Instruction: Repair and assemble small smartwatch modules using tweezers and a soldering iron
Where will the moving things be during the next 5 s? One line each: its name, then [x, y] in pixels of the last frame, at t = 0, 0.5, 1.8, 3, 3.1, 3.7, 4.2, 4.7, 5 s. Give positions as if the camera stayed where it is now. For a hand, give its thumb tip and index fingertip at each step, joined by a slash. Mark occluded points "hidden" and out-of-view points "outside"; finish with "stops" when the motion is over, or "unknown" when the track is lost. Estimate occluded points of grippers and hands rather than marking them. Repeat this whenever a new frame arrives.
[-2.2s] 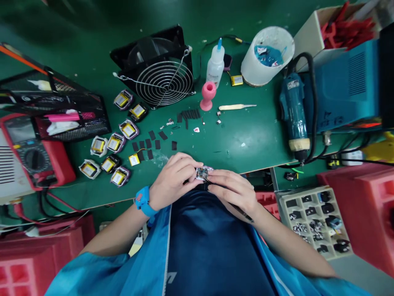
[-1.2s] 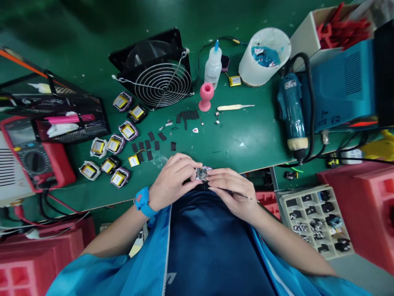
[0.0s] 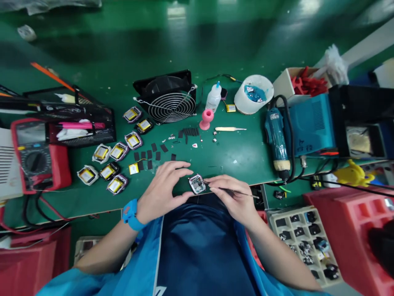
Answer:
black tweezers: [233, 192] [222, 206] [214, 202] [220, 205] [220, 207] [235, 149] [241, 155] [241, 155] [237, 152]
left hand: [194, 190]/[195, 175] [198, 191]/[198, 179] [196, 190]/[197, 186] [197, 185]/[200, 181] [197, 186]/[199, 182] [181, 186]/[178, 176] [197, 187]/[208, 180] [198, 194]/[198, 190] [184, 193]/[176, 197]
right hand: [212, 188]/[207, 189] [206, 196]/[196, 192] [204, 197]/[200, 192] [205, 189]/[200, 188] [205, 191]/[200, 189] [231, 151]/[240, 157] [205, 181]/[202, 172] [214, 187]/[213, 180] [232, 154]/[240, 154]

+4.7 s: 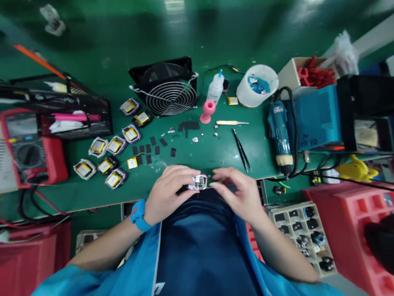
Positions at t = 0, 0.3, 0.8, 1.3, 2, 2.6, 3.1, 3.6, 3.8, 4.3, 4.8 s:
open smartwatch module: [199, 182] [189, 179] [195, 180] [199, 178] [190, 173] [193, 177] [200, 180] stops
black tweezers: [241, 150] [239, 147] [231, 156] [231, 156] [231, 156] [245, 155] [234, 191] [232, 177] [241, 177] [234, 189] [238, 183]
cream-handled pick tool: [230, 123] [230, 123] [229, 122] [236, 137] [241, 134] [250, 126] stops
left hand: [198, 189]/[198, 185] [184, 187]/[176, 192] [191, 184]/[191, 184] [194, 183]/[193, 184] [181, 179]/[192, 175] [192, 186]/[195, 181] [196, 186]/[203, 183] [195, 185]/[206, 178] stops
right hand: [214, 182]/[214, 175] [233, 148]/[242, 148] [230, 133]/[231, 137] [233, 133]/[228, 139] [236, 139]/[238, 137] [231, 164]/[232, 162] [214, 193]/[208, 188] [214, 177]/[208, 176] [218, 179]/[213, 177] [212, 186]/[204, 184] [214, 182]/[210, 181]

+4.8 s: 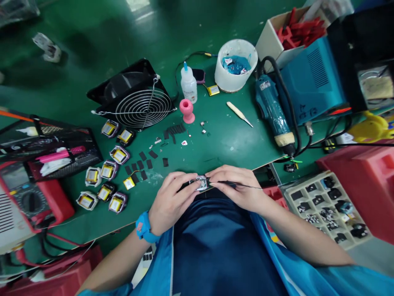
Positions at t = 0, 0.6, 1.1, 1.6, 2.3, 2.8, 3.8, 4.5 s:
open smartwatch module: [200, 183] [200, 185] [195, 190] [198, 186] stops
black tweezers: [235, 183] [235, 151] [237, 137] [237, 137] [237, 137] [237, 137] hidden [236, 140]
small glue bottle with blue nozzle: [188, 85] [188, 85] [188, 85] [229, 102] [223, 181] [224, 180] [219, 109] [195, 92]
right hand: [212, 186]/[206, 186] [219, 160]/[222, 172] [203, 101]/[201, 92] [214, 115]/[228, 99] [224, 186]/[218, 177] [225, 186]/[214, 176] [213, 121]/[214, 103] [239, 144]/[242, 148]

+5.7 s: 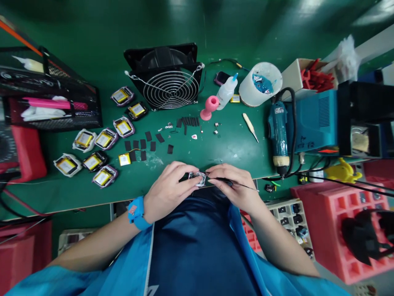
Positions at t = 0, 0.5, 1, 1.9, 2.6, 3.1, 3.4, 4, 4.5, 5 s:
black tweezers: [231, 182] [232, 196] [234, 190] [234, 188] [234, 189] [225, 202] [236, 196] [234, 186] [234, 188] [236, 198]
left hand: [198, 184]/[204, 179] [198, 184]/[204, 179] [198, 184]/[204, 179] [198, 184]/[205, 179] [198, 185]/[204, 179] [199, 185]/[204, 180] [199, 185]/[204, 181] [198, 185]/[205, 180] [199, 186]/[200, 182] [198, 186]/[203, 171]
right hand: [210, 182]/[206, 181] [212, 188]/[203, 186] [213, 184]/[206, 187] [214, 183]/[206, 184] [212, 183]/[207, 184] [212, 192]/[205, 191] [214, 189]/[209, 188] [213, 182]/[208, 183] [214, 185]/[207, 185] [214, 191]/[206, 188]

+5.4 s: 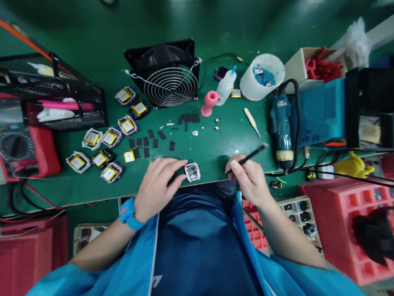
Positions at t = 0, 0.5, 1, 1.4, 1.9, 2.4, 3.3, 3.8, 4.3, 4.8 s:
open smartwatch module: [193, 172] [193, 175] [191, 176] [191, 176] [191, 176] [191, 176] [191, 176] [191, 174] [187, 178] [188, 177]
black tweezers: [247, 158] [230, 149] [230, 149] [230, 149] [230, 149] [230, 149] [230, 149] [230, 149] [225, 151] [237, 147]
left hand: [184, 174]/[187, 161] [193, 182]/[199, 165] unknown
right hand: [228, 163]/[225, 173] [253, 124]/[249, 123] [202, 226]/[201, 218] [227, 199]/[232, 194] [193, 220]/[201, 219] [218, 182]/[218, 188] [228, 210]/[227, 200] [231, 205]/[229, 210] [229, 158]/[230, 153] [235, 154]/[232, 153]

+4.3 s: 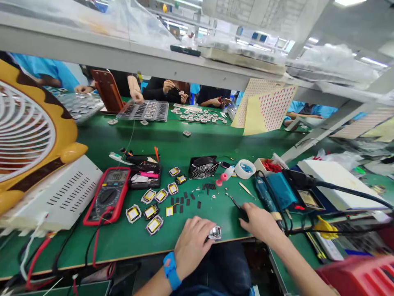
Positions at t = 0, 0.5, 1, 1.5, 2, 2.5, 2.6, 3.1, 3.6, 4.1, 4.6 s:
black tweezers: [239, 210] [248, 203] [243, 200] stops
cream-handled pick tool: [247, 190] [247, 190] [247, 186] [242, 213] [226, 216] [222, 214] [221, 214] [222, 211] [221, 214] [218, 208] [238, 213]
left hand: [211, 236]/[216, 227] [213, 234]/[216, 223] [213, 235]/[213, 232] [213, 234]/[209, 237] [214, 234]/[208, 238] [214, 233]/[208, 241] [215, 233]/[208, 241] [214, 234]/[207, 241] [215, 234]/[207, 241] [215, 234]/[207, 241] [214, 234]/[213, 232]
right hand: [243, 216]/[243, 212] [247, 211]/[245, 211] [253, 192]/[250, 189] [236, 209]/[234, 213] [219, 219]/[217, 222] [216, 215]/[219, 223] [216, 214]/[219, 223] [216, 213]/[220, 221] [216, 215]/[220, 224] [213, 212]/[216, 216] [231, 215]/[230, 217]

